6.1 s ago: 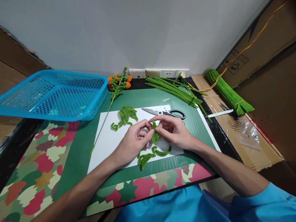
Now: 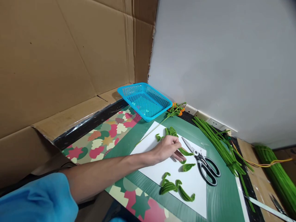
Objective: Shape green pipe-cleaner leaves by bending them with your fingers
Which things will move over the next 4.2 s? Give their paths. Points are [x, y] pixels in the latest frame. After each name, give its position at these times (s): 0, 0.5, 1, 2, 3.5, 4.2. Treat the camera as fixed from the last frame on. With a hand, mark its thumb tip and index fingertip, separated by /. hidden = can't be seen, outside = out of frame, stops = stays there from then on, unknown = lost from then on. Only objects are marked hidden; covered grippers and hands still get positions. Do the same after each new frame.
green pipe-cleaner leaf: [185, 152] [189, 153] [190, 158] [188, 151] [193, 149] [192, 156]
left hand: [186, 145]/[179, 147] [191, 146]/[181, 146] [190, 157]/[184, 147] [189, 152]/[186, 155] [193, 154]/[189, 148] [193, 163]/[187, 157]

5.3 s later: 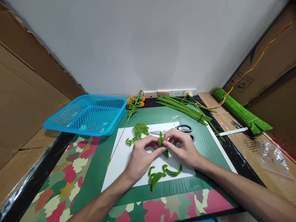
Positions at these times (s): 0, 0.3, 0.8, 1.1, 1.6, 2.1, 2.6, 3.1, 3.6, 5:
left hand: [164, 147]/[163, 147] [163, 142]/[162, 143] [163, 143]/[160, 144] [163, 145]/[161, 145] [162, 143]/[158, 144] [161, 142]/[156, 144] [158, 142]/[155, 144] [163, 148]/[157, 143] [165, 152]/[158, 152] [157, 140]/[156, 147]
right hand: [163, 143]/[163, 144] [164, 140]/[164, 142] [162, 142]/[163, 143] [161, 144]/[164, 145] [160, 143]/[163, 144] [160, 143]/[162, 143] [160, 142]/[162, 143] [160, 143]/[160, 142] [165, 140]/[159, 137] [163, 137]/[158, 143]

